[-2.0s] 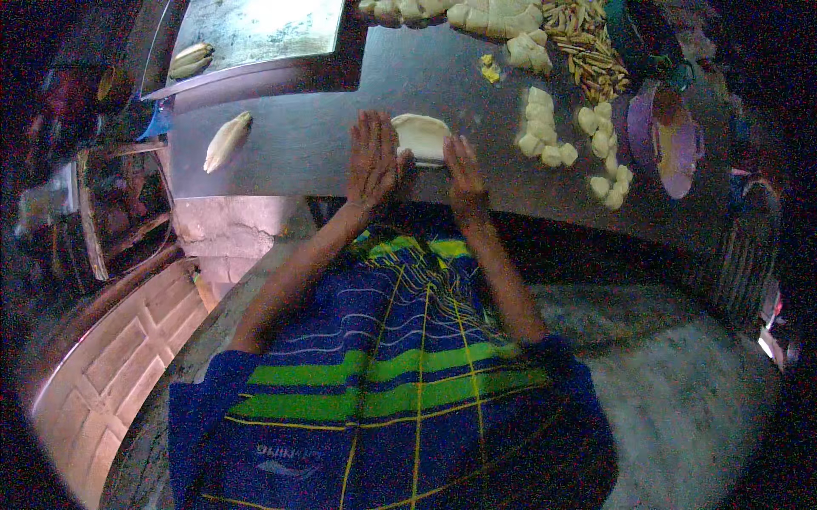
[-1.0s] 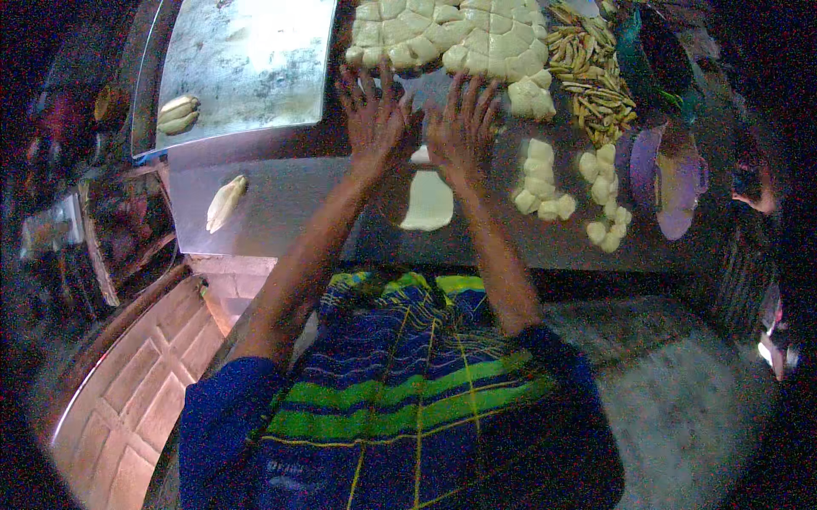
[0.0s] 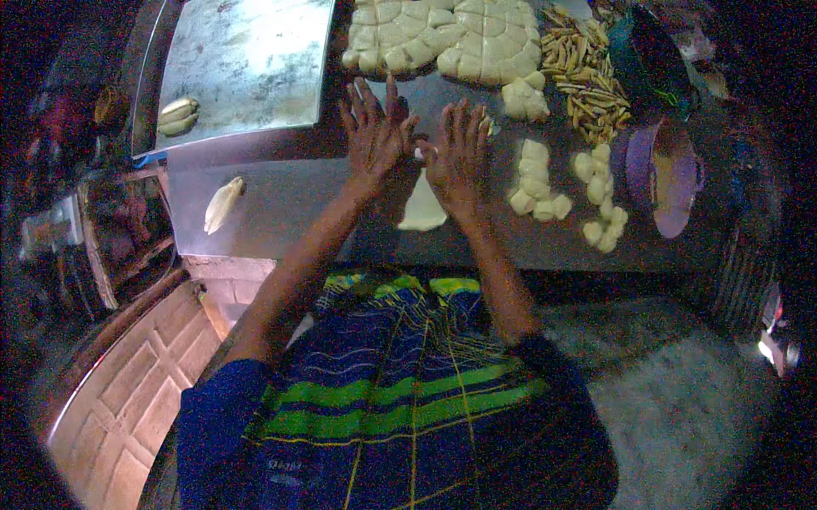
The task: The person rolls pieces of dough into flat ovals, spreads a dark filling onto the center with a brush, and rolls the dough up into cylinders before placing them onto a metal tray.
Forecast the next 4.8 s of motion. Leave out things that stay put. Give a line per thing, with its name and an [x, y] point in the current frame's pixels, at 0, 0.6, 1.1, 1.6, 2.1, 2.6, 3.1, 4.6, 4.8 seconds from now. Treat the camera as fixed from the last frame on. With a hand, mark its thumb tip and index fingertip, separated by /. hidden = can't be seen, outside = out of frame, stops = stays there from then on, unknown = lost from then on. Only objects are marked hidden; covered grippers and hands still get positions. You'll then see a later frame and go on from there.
white rolling pin: [419, 153] [428, 120] [409, 189] [414, 227] [418, 233] [430, 231] [495, 187] [520, 186] [520, 186]
dough piece: [423, 200] [421, 184] [419, 173] [420, 174] [421, 177] [422, 178] [427, 183] stops
left hand: [415, 118]/[389, 79] [409, 49]/[374, 15] [409, 136]/[375, 95] [407, 183]/[378, 148] [408, 207]/[383, 172] [426, 218]/[411, 184] [406, 213]/[396, 178] [335, 210]/[318, 195] [329, 211]/[313, 195]
right hand: [422, 141]/[450, 105] [431, 134]/[438, 109] [435, 190]/[421, 173] [446, 231]/[430, 212] [447, 227]/[434, 212] [454, 234]/[443, 222] [495, 221]/[503, 199] [641, 117]/[643, 102] [628, 122]/[636, 109]

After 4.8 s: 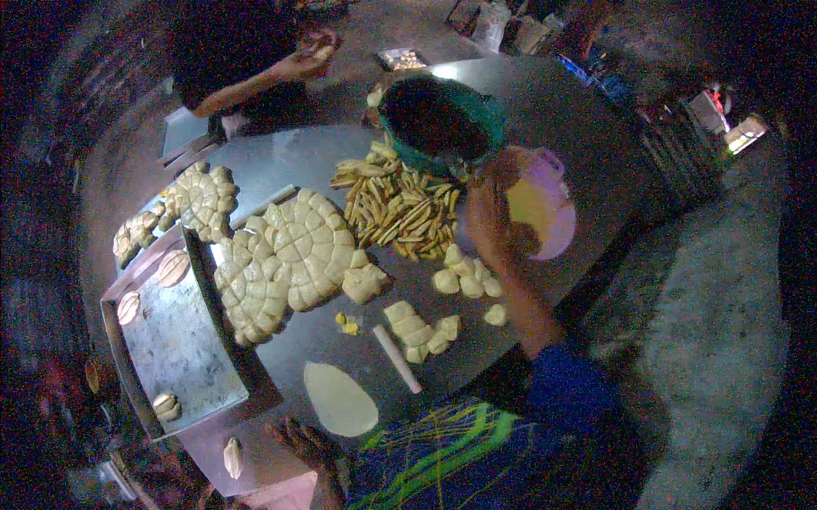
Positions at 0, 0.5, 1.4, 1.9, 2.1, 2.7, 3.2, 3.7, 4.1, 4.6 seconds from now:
green spatula: [460, 172] [458, 203] [389, 388] [410, 383] [421, 381] [420, 392] [468, 121] [466, 128] stops
left hand: [303, 429]/[288, 423] [302, 424]/[288, 418] [303, 411]/[291, 403] [307, 407]/[296, 400] [308, 407]/[297, 400] [304, 413]/[293, 403] [298, 429]/[286, 420] [295, 433]/[284, 425] [296, 431]/[286, 421] [297, 422]/[284, 413]
right hand: [474, 199]/[473, 179] [459, 237]/[468, 210] [428, 393]/[402, 392] [456, 385]/[430, 385] [466, 384]/[446, 378] [444, 400]/[447, 397] [523, 101]/[518, 89] [447, 145]/[437, 139] [428, 206]/[424, 198] [450, 164]/[453, 160]

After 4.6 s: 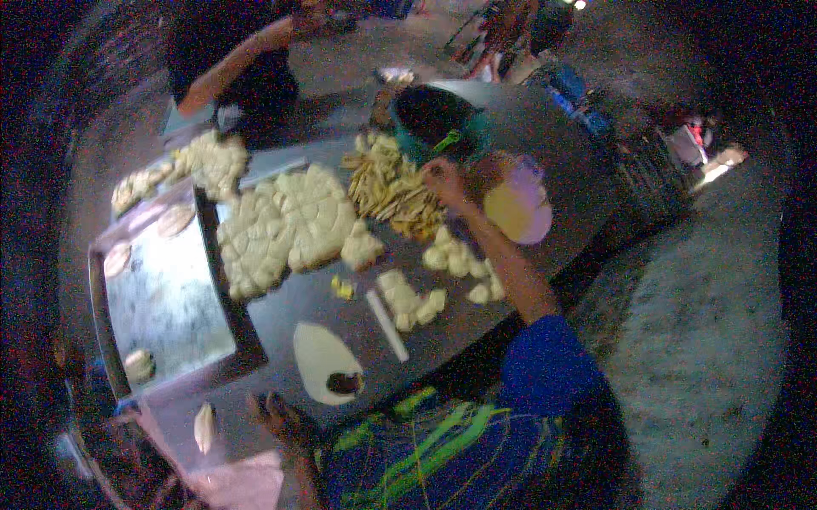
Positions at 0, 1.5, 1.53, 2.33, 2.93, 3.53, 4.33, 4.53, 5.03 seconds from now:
dough piece: [327, 362] [327, 362] [327, 362] [323, 355] [320, 348] stops
banana slice: [423, 175] [346, 376] [346, 375] [350, 375] hidden hidden hidden hidden hidden
left hand: [277, 400]/[264, 390] [327, 388]/[321, 375] [327, 387]/[321, 375] [336, 395]/[334, 388] [323, 377]/[311, 367] [331, 397]/[323, 377] [372, 414]/[337, 387] [377, 413]/[338, 385] [376, 402]/[330, 377]
right hand: [425, 172]/[428, 169] [360, 367]/[360, 361] [361, 366]/[360, 360] [383, 374]/[368, 374] [367, 352]/[361, 348] [387, 364]/[367, 355] [362, 400]/[365, 363] [361, 403]/[362, 366] [358, 399]/[356, 354]

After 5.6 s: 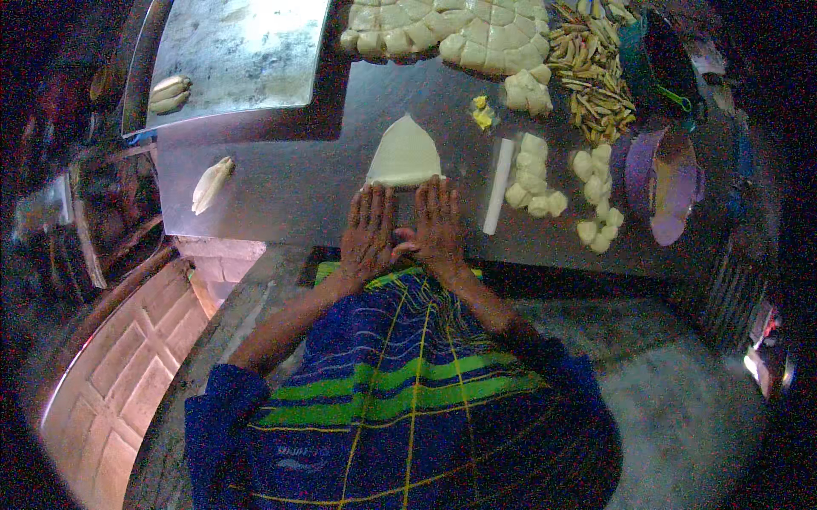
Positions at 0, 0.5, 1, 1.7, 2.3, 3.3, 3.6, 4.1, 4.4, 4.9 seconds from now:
dough piece: [405, 156] [402, 139] [398, 115] [400, 124] [230, 196] [233, 191] [236, 188] [233, 187] [213, 176] [274, 65]
pair of dough rolls: [212, 185] [212, 185] [212, 185] [212, 185] [212, 185] [222, 177] [225, 175] [225, 172] [207, 161] [276, 48]
left hand: [414, 237]/[385, 185] [417, 204]/[389, 150] [400, 134]/[365, 83] [368, 147]/[370, 131] [220, 220]/[214, 210] [214, 210]/[200, 195] [211, 208]/[205, 202] [203, 193]/[208, 189] [176, 187]/[182, 182] [243, 55]/[245, 58]
right hand: [398, 225]/[426, 181] [397, 183]/[420, 134] [404, 109]/[416, 58] [417, 126]/[405, 113] [246, 182]/[241, 176] [255, 163]/[236, 155] [255, 153]/[239, 151] [238, 165]/[240, 152] [231, 149]/[233, 138] [313, 43]/[317, 36]

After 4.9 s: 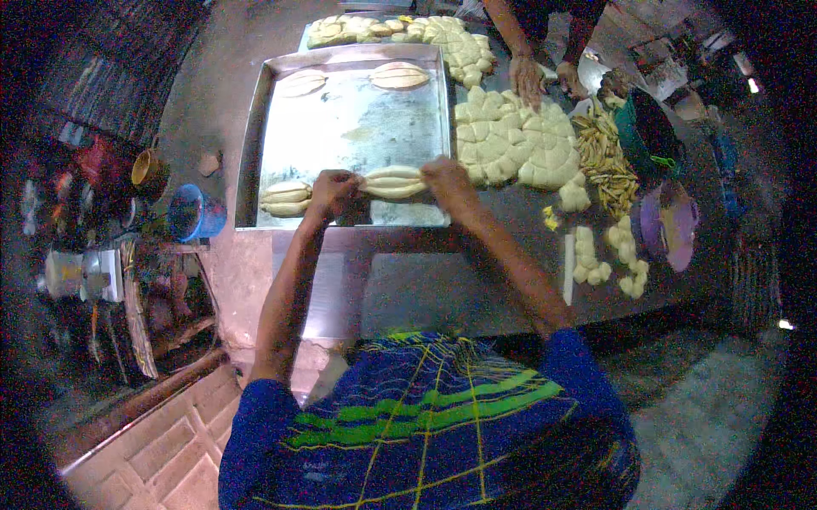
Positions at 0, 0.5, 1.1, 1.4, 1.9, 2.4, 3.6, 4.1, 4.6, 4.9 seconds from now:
dough piece: [604, 270] [604, 270] [604, 270] [594, 269] [599, 274] [512, 281] stops
left hand: [362, 178]/[360, 180] [381, 193]/[378, 185] [404, 264]/[403, 253] [479, 303]/[479, 297] [495, 299]/[494, 293] [487, 294]/[480, 266] [493, 275]/[488, 265] [500, 301]/[489, 269] [500, 297]/[488, 261] [500, 300]/[484, 263]
right hand: [427, 176]/[427, 169] [421, 187]/[422, 185] [591, 274]/[595, 260] [591, 277]/[592, 264] [592, 279]/[591, 260] [517, 289]/[513, 267] [504, 286]/[503, 263] [504, 296]/[506, 268] [505, 287]/[508, 256] [514, 290]/[519, 260]

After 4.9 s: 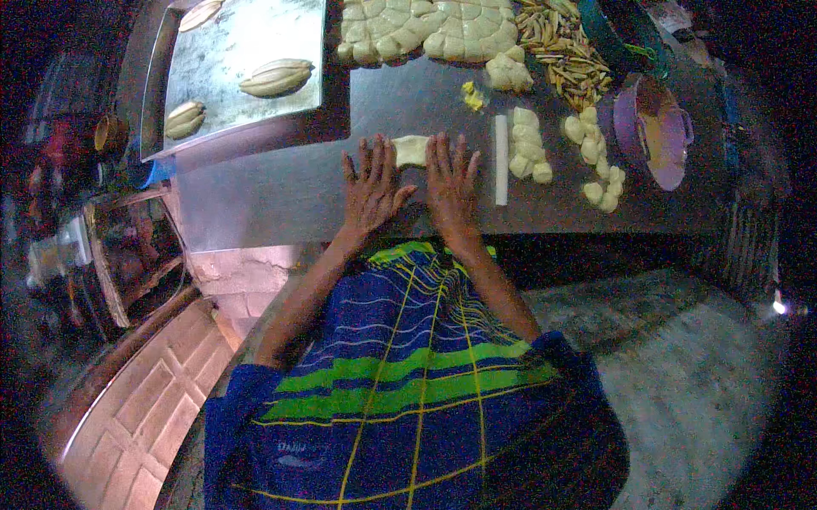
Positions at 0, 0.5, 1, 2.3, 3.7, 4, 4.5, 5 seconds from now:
white rolling pin: [500, 159] [500, 159] [500, 159] [409, 155] [415, 157] [416, 148] [435, 135] [421, 185]
dough piece: [410, 150] [408, 153] [413, 154] [408, 151] [426, 197] [426, 194] [428, 186] [419, 164]
left hand: [413, 189]/[388, 145] [431, 215]/[421, 168] [416, 184]/[389, 142] [390, 143]/[363, 117] [408, 139]/[370, 106] [410, 96]/[381, 62] [405, 80]/[382, 51] [402, 149]/[375, 117]
right hand: [430, 177]/[431, 139] [435, 190]/[429, 151] [423, 175]/[431, 141] [438, 161]/[421, 148] [421, 144]/[447, 109] [422, 108]/[445, 73] [437, 130]/[437, 112] [447, 193]/[430, 175]

